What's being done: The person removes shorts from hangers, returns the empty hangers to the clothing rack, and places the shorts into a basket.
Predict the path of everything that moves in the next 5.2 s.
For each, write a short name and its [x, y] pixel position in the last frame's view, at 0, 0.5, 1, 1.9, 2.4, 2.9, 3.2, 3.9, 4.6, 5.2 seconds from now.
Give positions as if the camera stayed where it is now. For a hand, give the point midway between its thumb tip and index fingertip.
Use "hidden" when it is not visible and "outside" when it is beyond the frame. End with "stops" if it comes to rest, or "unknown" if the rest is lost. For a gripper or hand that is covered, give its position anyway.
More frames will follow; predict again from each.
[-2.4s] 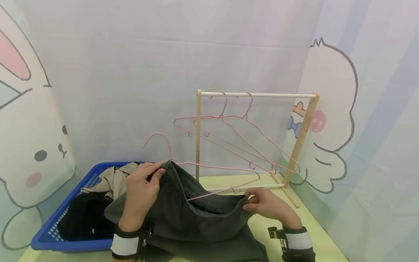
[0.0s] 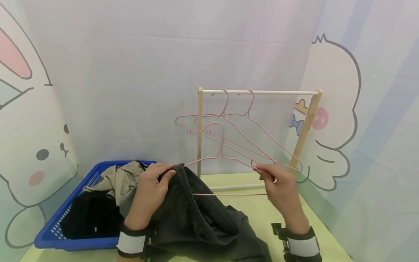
dark grey shorts: [195, 222] [196, 223] [194, 223] [214, 237] [213, 233] stops
pink wire hanger: [221, 173] [247, 169] [261, 168] [265, 164] [267, 164] [277, 163] [279, 165] [287, 167] [330, 137] [311, 128]
left hand: [179, 168] [171, 168] [168, 171] [225, 220] [207, 196] [196, 178] [193, 162] [203, 145] stops
right hand: [259, 170] [285, 170] [302, 169] [308, 168] [310, 168] [323, 171] [323, 173] [332, 176] [388, 145] [357, 128]

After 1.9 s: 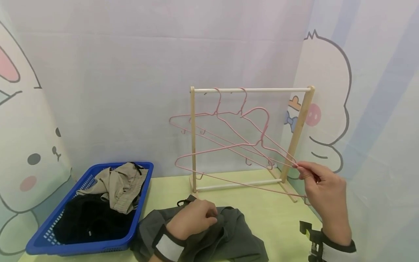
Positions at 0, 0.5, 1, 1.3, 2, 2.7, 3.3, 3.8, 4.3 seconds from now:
pink wire hanger: [259, 162] [261, 162] [271, 160] [273, 162] [280, 165] [321, 133] [303, 125] [278, 126] [274, 131]
left hand: [220, 219] [201, 196] [191, 178] [188, 162] [197, 145] stops
right hand: [301, 165] [303, 165] [315, 168] [315, 169] [325, 172] [378, 140] [349, 124] [312, 125] [306, 133]

